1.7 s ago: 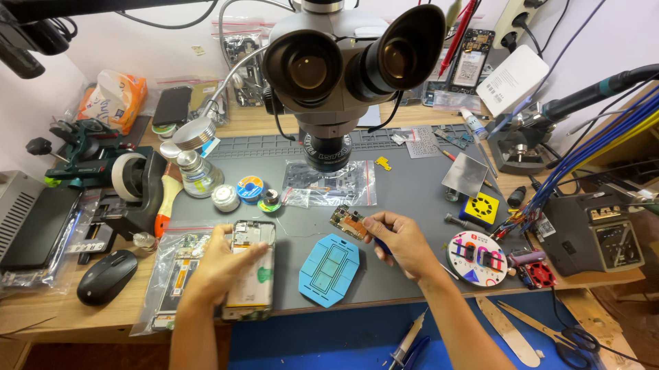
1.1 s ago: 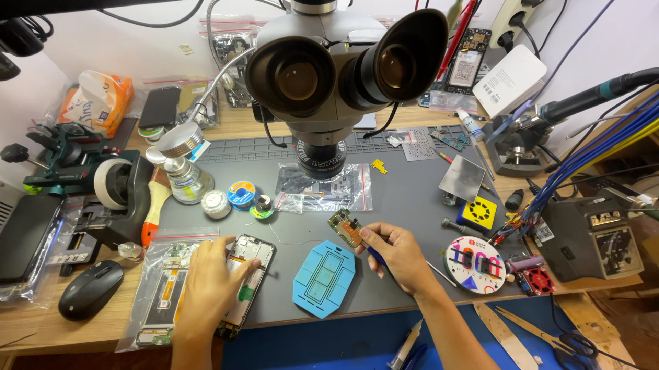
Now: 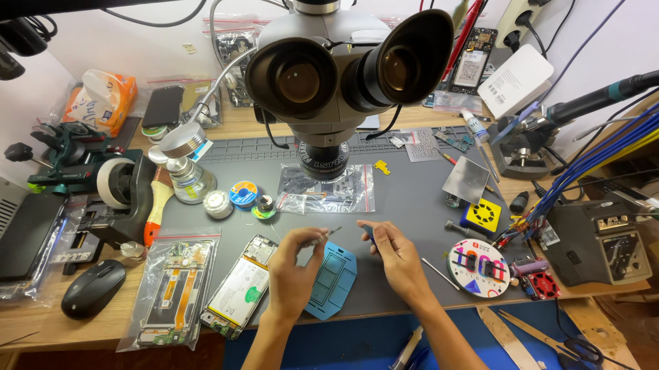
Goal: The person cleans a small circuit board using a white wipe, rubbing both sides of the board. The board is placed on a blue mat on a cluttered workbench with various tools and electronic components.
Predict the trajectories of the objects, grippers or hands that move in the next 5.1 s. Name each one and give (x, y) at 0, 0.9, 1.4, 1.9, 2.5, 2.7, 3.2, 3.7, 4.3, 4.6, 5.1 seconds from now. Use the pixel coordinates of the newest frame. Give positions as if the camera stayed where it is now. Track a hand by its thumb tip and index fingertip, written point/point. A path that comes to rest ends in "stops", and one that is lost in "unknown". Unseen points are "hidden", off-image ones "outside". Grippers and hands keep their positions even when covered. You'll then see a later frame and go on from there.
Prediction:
small circuit board with copper foil: (329, 233) (339, 262) (347, 249) (347, 247) (345, 249) (344, 251) (343, 250) (343, 249) (340, 251) (337, 252) (334, 257)
opened phone with white battery: (241, 286) (241, 286) (241, 286) (241, 286) (249, 273) (263, 267) (268, 259) (257, 263) stops
blue-handled pry blade: (369, 234) hidden hidden (381, 253) (374, 246) (371, 243) (365, 237) (365, 238) (365, 237) (362, 237) hidden
left hand: (323, 241)/(321, 237) (338, 262)/(334, 264) (317, 252)/(290, 222) (251, 263)/(197, 238) (270, 292)/(221, 250) (278, 288)/(231, 240) (279, 279)/(245, 218) (322, 276)/(279, 217) (331, 274)/(286, 226) (324, 273)/(277, 224) (318, 274)/(272, 223)
right hand: (377, 227)/(357, 224) (353, 254)/(350, 253) (365, 248)/(366, 246) (368, 247)/(365, 244) (365, 249)/(364, 246) (363, 251)/(363, 249) (363, 250)/(361, 249) (363, 252)/(362, 251) (358, 254)/(358, 253) (354, 264)/(352, 243) (345, 270)/(344, 241)

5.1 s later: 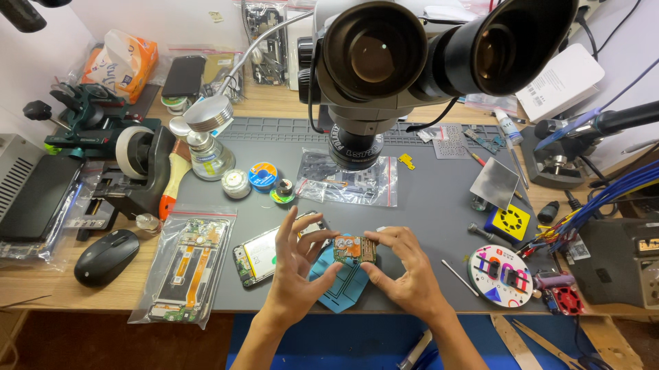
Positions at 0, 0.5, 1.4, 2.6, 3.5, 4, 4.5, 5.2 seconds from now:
small circuit board with copper foil: (354, 250) (355, 249) (362, 239) (359, 276) stops
opened phone with white battery: (270, 253) (270, 253) (270, 253) (270, 253) (270, 253) (287, 243) (285, 243) (281, 251)
left hand: (338, 266)/(296, 209) (331, 263)/(296, 208) (292, 251)/(267, 212) (294, 253)/(270, 210) (273, 254)/(248, 221) (297, 261)/(253, 216) (257, 252)/(222, 218) (132, 175)/(106, 144)
right hand: (365, 265)/(366, 235) (363, 265)/(368, 238) (367, 261)/(377, 233) (361, 298)/(376, 269) (377, 283)/(379, 262) (378, 278)/(381, 260) (381, 279)/(383, 257) (288, 275)/(287, 252)

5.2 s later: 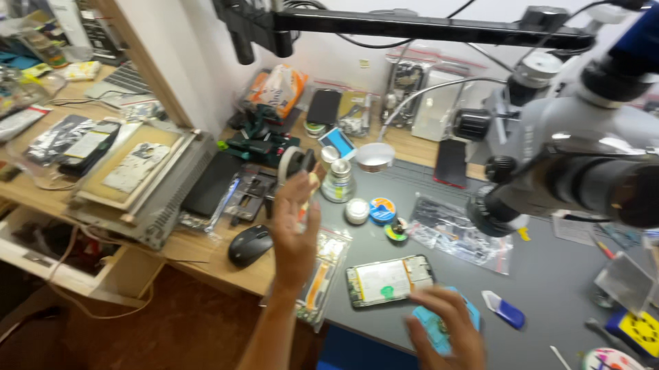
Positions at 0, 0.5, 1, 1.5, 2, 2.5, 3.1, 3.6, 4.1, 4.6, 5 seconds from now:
small circuit board with copper foil: (452, 330) (452, 330) (452, 330) (452, 330) (452, 330) (452, 330) (452, 330) (452, 330) (454, 333) (467, 332) (478, 335)
white tissue wipe: (280, 79) (281, 85) (288, 81) (284, 277) outside outside outside outside (494, 351) (502, 358) outside
left hand: (316, 202)/(305, 175) (235, 263)/(226, 243) (245, 270)/(234, 247) (283, 284)/(300, 268) outside outside outside outside (394, 352)/outside (414, 353)/(415, 350) (455, 334)/(456, 329)
right hand: (410, 316)/(412, 295) (280, 114)/(277, 103) (271, 92)/(275, 83) (335, 336)/(331, 326) outside outside outside outside/(469, 362) (454, 361)/(472, 330) (477, 360)/(476, 343) (498, 354)/(469, 347)

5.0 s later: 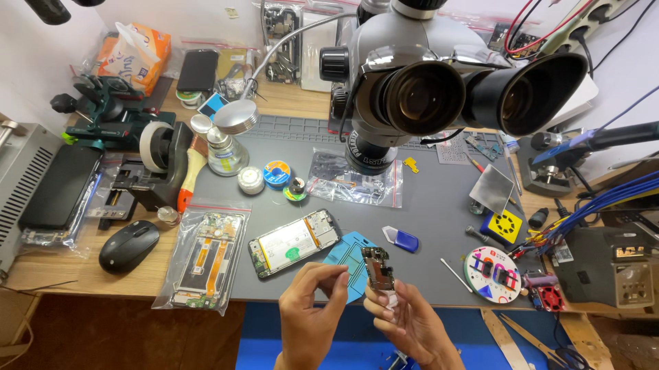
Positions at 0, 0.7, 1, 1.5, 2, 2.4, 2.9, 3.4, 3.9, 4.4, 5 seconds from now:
small circuit board with copper foil: (378, 268) (366, 280) (362, 281) (356, 281) (355, 278) (369, 264) (384, 260) (379, 267) (364, 270) (328, 261) (316, 246)
white tissue wipe: (389, 299) (396, 290) (395, 289) (389, 287) (389, 287) (401, 277) (402, 291) (390, 296) (392, 279) (359, 266) (344, 251)
tiny phone camera module: hidden hidden hidden hidden hidden hidden hidden hidden hidden (310, 261) (289, 252)
left hand: (345, 275)/(347, 270) (353, 270)/(356, 266) (349, 271)/(354, 265) (341, 271)/(343, 274) (337, 270)/(341, 269) (282, 241)/(283, 241) (280, 235)/(287, 223) (359, 256)/(359, 250) (348, 267)/(352, 262) (308, 264)/(313, 258) (288, 251)/(292, 248)
right hand: (394, 281)/(373, 282) (379, 303)/(374, 285) (375, 305)/(372, 283) (367, 304)/(369, 285) (369, 300)/(369, 283) (380, 287)/(380, 271) (399, 273)/(391, 278) (395, 279)/(375, 277) (371, 292)/(372, 272) (337, 284)/(341, 267) (324, 266)/(329, 249)

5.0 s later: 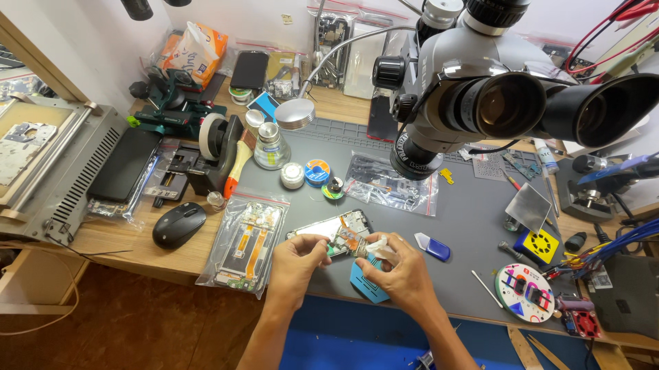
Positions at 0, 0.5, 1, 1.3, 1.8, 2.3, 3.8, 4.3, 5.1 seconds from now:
small circuit board with copper foil: (352, 243) (376, 242) (386, 254) (387, 257) (379, 258) (373, 265) (360, 269) (367, 263) (388, 253)
white tissue wipe: (380, 250) (405, 251) (400, 264) (395, 290) (397, 269) (403, 273) (392, 273) (395, 273) (412, 264)
tiny phone camera module: (328, 245) (317, 231) (322, 235) stops
left hand: (326, 244)/(330, 242) (318, 230)/(319, 232) (372, 266)/(373, 258) (384, 262)/(384, 256) (378, 269)/(378, 260) (368, 275)/(372, 276) (359, 280)/(364, 275) (364, 277)/(368, 270) (332, 243)/(338, 245)
right hand: (360, 263)/(365, 246) (383, 263)/(389, 249) (396, 266)/(390, 270) (394, 270)/(378, 259) (384, 275)/(377, 260) (380, 286)/(384, 263) (373, 289)/(372, 267) (379, 285)/(374, 264) (394, 274)/(393, 257)

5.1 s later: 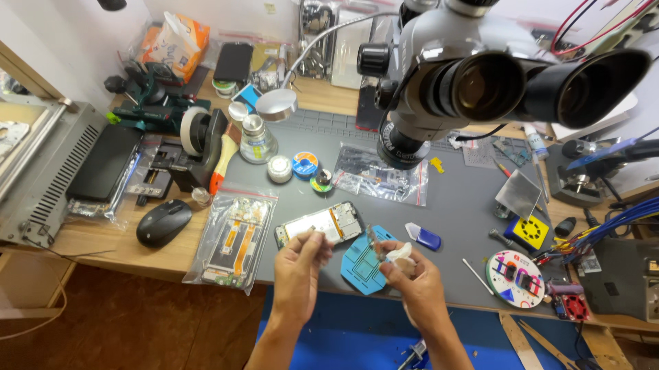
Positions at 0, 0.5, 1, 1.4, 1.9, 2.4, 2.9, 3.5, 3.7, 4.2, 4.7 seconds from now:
small circuit board with copper foil: (376, 245) (411, 245) (411, 251) (407, 249) (401, 250) (375, 265) (362, 258) (377, 246) stops
white tissue wipe: (401, 255) (434, 262) (435, 268) (430, 266) (427, 267) (402, 284) (414, 278) (390, 250) (395, 248) (403, 250) (432, 231)
tiny phone camera module: hidden (311, 308) (310, 308) (317, 271) (327, 227) stops
left hand: (319, 237)/(325, 238) (300, 311)/(302, 306) (309, 316)/(306, 307) (314, 278)/(312, 274) (326, 234)/(327, 228) (378, 281)/(382, 254) (356, 266)/(370, 246) (374, 257)/(382, 234) (379, 255)/(391, 239) (378, 258)/(392, 237) (367, 250)/(376, 230)
right hand: (382, 265)/(381, 248) (415, 268)/(416, 249) (415, 274)/(417, 254) (411, 271)/(413, 252) (404, 272)/(409, 254) (378, 289)/(384, 267) (429, 274)/(399, 259) (396, 255)/(395, 243) (386, 250)/(389, 236) (389, 245)/(389, 246) (434, 235)/(434, 225)

